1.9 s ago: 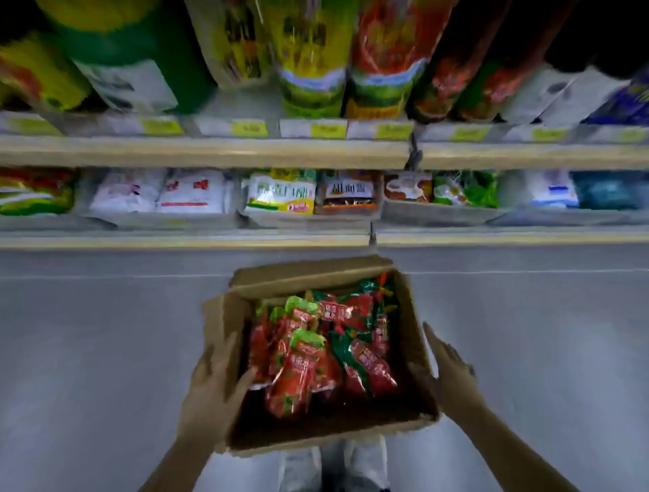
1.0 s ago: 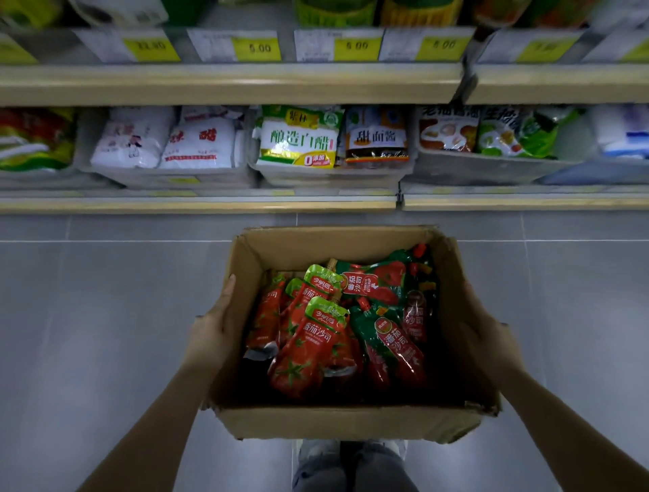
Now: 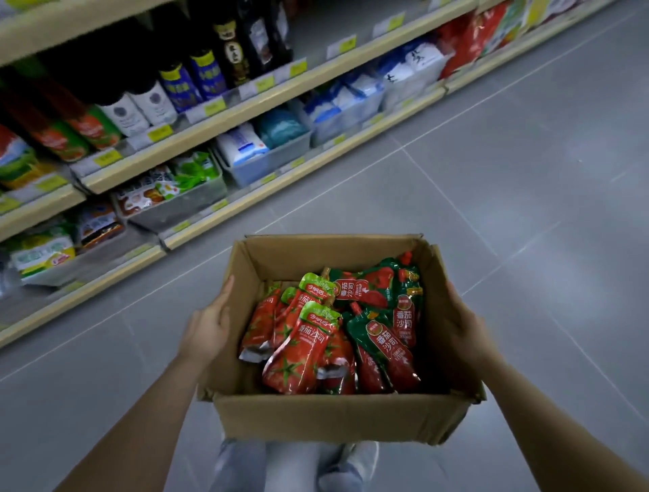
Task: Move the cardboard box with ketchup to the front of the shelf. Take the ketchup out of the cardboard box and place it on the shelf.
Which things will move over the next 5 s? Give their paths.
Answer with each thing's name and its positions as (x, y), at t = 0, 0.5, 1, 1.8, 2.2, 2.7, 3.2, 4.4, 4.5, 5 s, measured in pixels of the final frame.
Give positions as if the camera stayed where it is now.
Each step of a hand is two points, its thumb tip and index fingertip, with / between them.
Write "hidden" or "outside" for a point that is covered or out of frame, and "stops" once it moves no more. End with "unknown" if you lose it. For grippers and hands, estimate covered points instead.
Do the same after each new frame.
open cardboard box: (340, 340) (474, 250) (545, 171) (519, 118) (444, 134) (437, 113) (444, 94) stops
green and red ketchup pouch: (360, 288) (360, 288) (360, 288) (360, 288) (360, 288) (360, 288) (395, 140) (437, 47) (437, 47) (426, 37)
left hand: (225, 304)/(227, 270) (363, 223)/(366, 196) (425, 181)/(420, 157) (412, 177)/(402, 157) (368, 182)/(358, 167) (363, 155)/(350, 142) (374, 142)/(370, 117) (436, 64)/(422, 38) (436, 63)/(422, 39) (431, 53)/(412, 30)
right hand: (443, 313)/(443, 274) (552, 261)/(558, 226) (593, 184)/(594, 152) (536, 124)/(529, 97) (459, 133)/(453, 112) (434, 118)/(430, 104) (402, 137)/(400, 121) (448, 32)/(442, 37) (445, 32)/(446, 37) (431, 19)/(442, 24)

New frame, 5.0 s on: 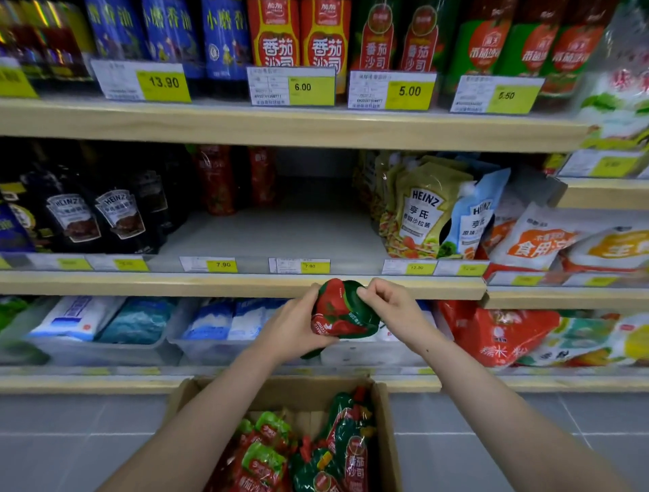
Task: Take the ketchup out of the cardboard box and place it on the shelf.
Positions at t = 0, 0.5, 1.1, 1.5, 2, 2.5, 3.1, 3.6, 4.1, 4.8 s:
green and red ketchup pouch: (344, 309) (343, 333) (366, 347) (360, 279) (342, 207) (340, 214) (339, 215) (347, 193) (344, 184) (344, 184)
left hand: (345, 337)/(333, 288) (337, 347)/(337, 303) (334, 325)/(328, 307) (360, 299)/(355, 258) (343, 226)/(339, 193) (339, 246)/(337, 218) (321, 252)/(325, 239) (320, 223)/(338, 212) (317, 248)/(330, 231) (342, 431)/(350, 403)
right hand: (356, 288)/(373, 304) (358, 304)/(362, 319) (392, 359)/(388, 328) (367, 313)/(365, 282) (343, 230)/(345, 208) (339, 222)/(344, 208) (350, 247)/(348, 242) (357, 230)/(340, 217) (361, 260)/(347, 243) (378, 450)/(387, 418)

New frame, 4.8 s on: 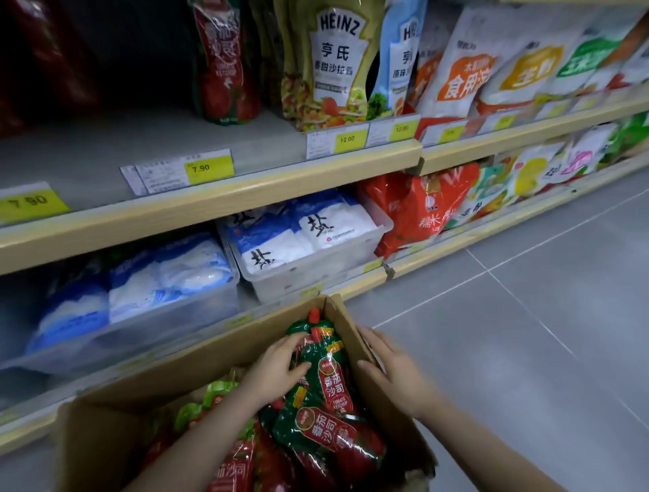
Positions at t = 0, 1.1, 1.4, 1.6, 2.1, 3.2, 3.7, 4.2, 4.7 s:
green and red ketchup pouch: (331, 380) (316, 284) (315, 231) (316, 190) (252, 80) (240, 72) (239, 67) (232, 50) (232, 50)
left hand: (310, 360)/(308, 329) (320, 285)/(312, 239) (316, 262)/(311, 226) (310, 217)/(312, 180) (244, 99)/(235, 57) (210, 112)/(232, 100) (211, 112)/(226, 85) (227, 123)/(228, 94) (292, 331)/(300, 316)
right hand: (357, 359)/(354, 325) (326, 273)/(322, 261) (330, 200)/(322, 183) (313, 203)/(307, 169) (239, 71)/(240, 45) (276, 107)/(254, 103) (269, 107)/(247, 101) (294, 131)/(264, 119) (368, 314)/(352, 295)

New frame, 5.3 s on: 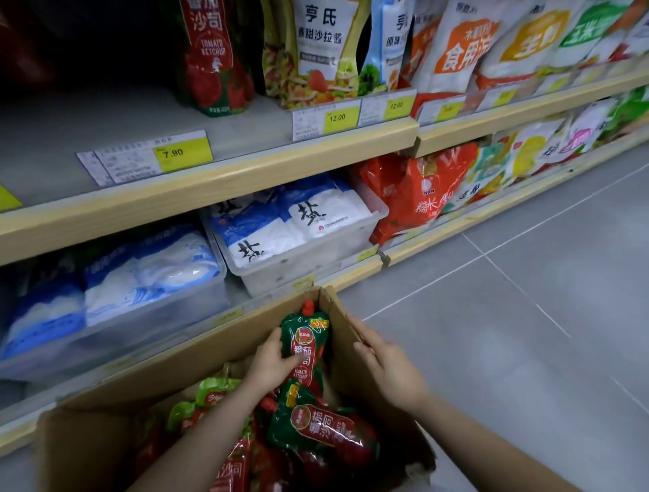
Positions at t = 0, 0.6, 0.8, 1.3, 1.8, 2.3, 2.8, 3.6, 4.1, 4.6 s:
green and red ketchup pouch: (304, 350) (296, 327) (299, 321) (303, 282) (288, 243) (253, 29) (242, 41) stops
green and red ketchup pouch: (324, 426) (324, 426) (324, 426) (324, 426) (324, 426) (324, 426) (324, 426) (324, 426) (324, 426) (329, 409)
left hand: (308, 353)/(294, 334) (301, 324)/(288, 298) (308, 312)/(293, 280) (315, 310)/(301, 272) (303, 283)/(283, 241) (269, 107)/(241, 3) (232, 50)/(228, 57) (254, 239)/(254, 206) (286, 373)/(288, 352) (294, 374)/(288, 359)
right hand: (352, 339)/(344, 310) (341, 333)/(335, 304) (306, 283)/(308, 248) (282, 213)/(290, 224) (305, 254)/(294, 227) (278, 58)/(268, 23) (257, 44)/(253, 40) (318, 206)/(317, 159) (355, 358)/(352, 321) (352, 364)/(353, 318)

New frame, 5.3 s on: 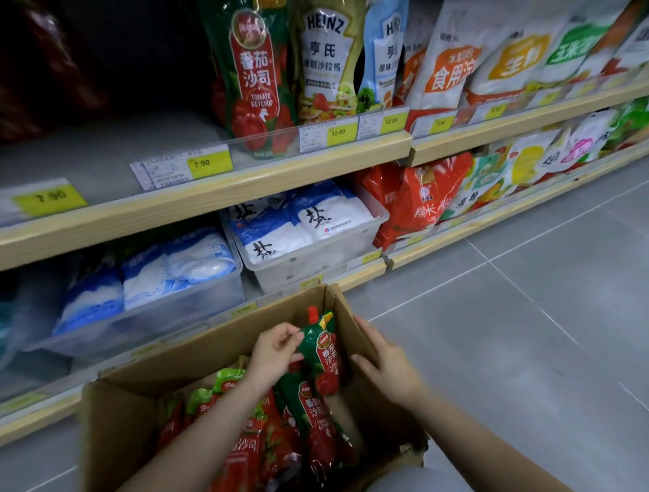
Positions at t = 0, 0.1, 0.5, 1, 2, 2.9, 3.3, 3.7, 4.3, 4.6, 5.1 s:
green and red ketchup pouch: (322, 353) (315, 343) (296, 331) (250, 281) (242, 255) (167, 89) (167, 85) (167, 85) (170, 79) (161, 76) (161, 76)
left hand: (301, 335)/(305, 339) (302, 325)/(307, 327) (279, 278)/(284, 281) (283, 299)/(262, 268) (258, 286)/(244, 256) (173, 125)/(159, 95) (157, 133)/(143, 123) (130, 115)/(151, 108) (122, 113)/(133, 99) (207, 212)/(216, 186) (297, 366)/(300, 350)
right hand: (351, 354)/(354, 311) (349, 349)/(351, 311) (297, 275)/(292, 272) (240, 211)/(257, 224) (245, 231)/(238, 228) (155, 89)/(178, 66) (176, 135)/(164, 97) (191, 125)/(161, 116) (188, 117)/(162, 107) (256, 203)/(231, 188) (357, 347)/(342, 315)

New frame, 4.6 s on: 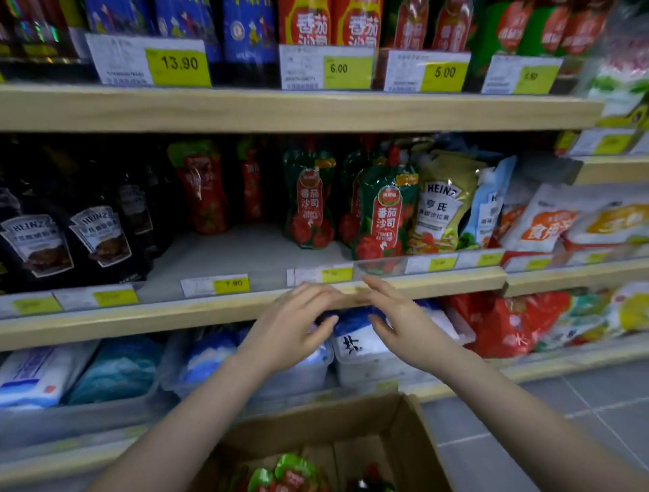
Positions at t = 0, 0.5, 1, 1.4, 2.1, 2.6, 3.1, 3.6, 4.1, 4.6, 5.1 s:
green and red ketchup pouch: (373, 484) (373, 484) (373, 484) outside (414, 433) (392, 399) (353, 278) (311, 208) (315, 204) (309, 198) (307, 195)
left hand: (335, 315)/(343, 295) (363, 475)/(368, 456) (371, 484)/(365, 477) (367, 478)/(366, 481) (375, 383)/(376, 392) (367, 403)/(355, 363) (344, 306)/(340, 281) (324, 244)/(317, 218) (299, 260)/(304, 252) (293, 247)/(310, 235) (293, 243)/(307, 229)
right hand: (368, 311)/(351, 296) (433, 474)/(420, 431) (425, 484)/(423, 432) (427, 485)/(422, 433) (400, 392)/(394, 380) (383, 320)/(382, 326) (347, 288)/(348, 270) (319, 225)/(325, 213) (334, 254)/(328, 245) (334, 243)/(324, 236) (331, 244)/(320, 229)

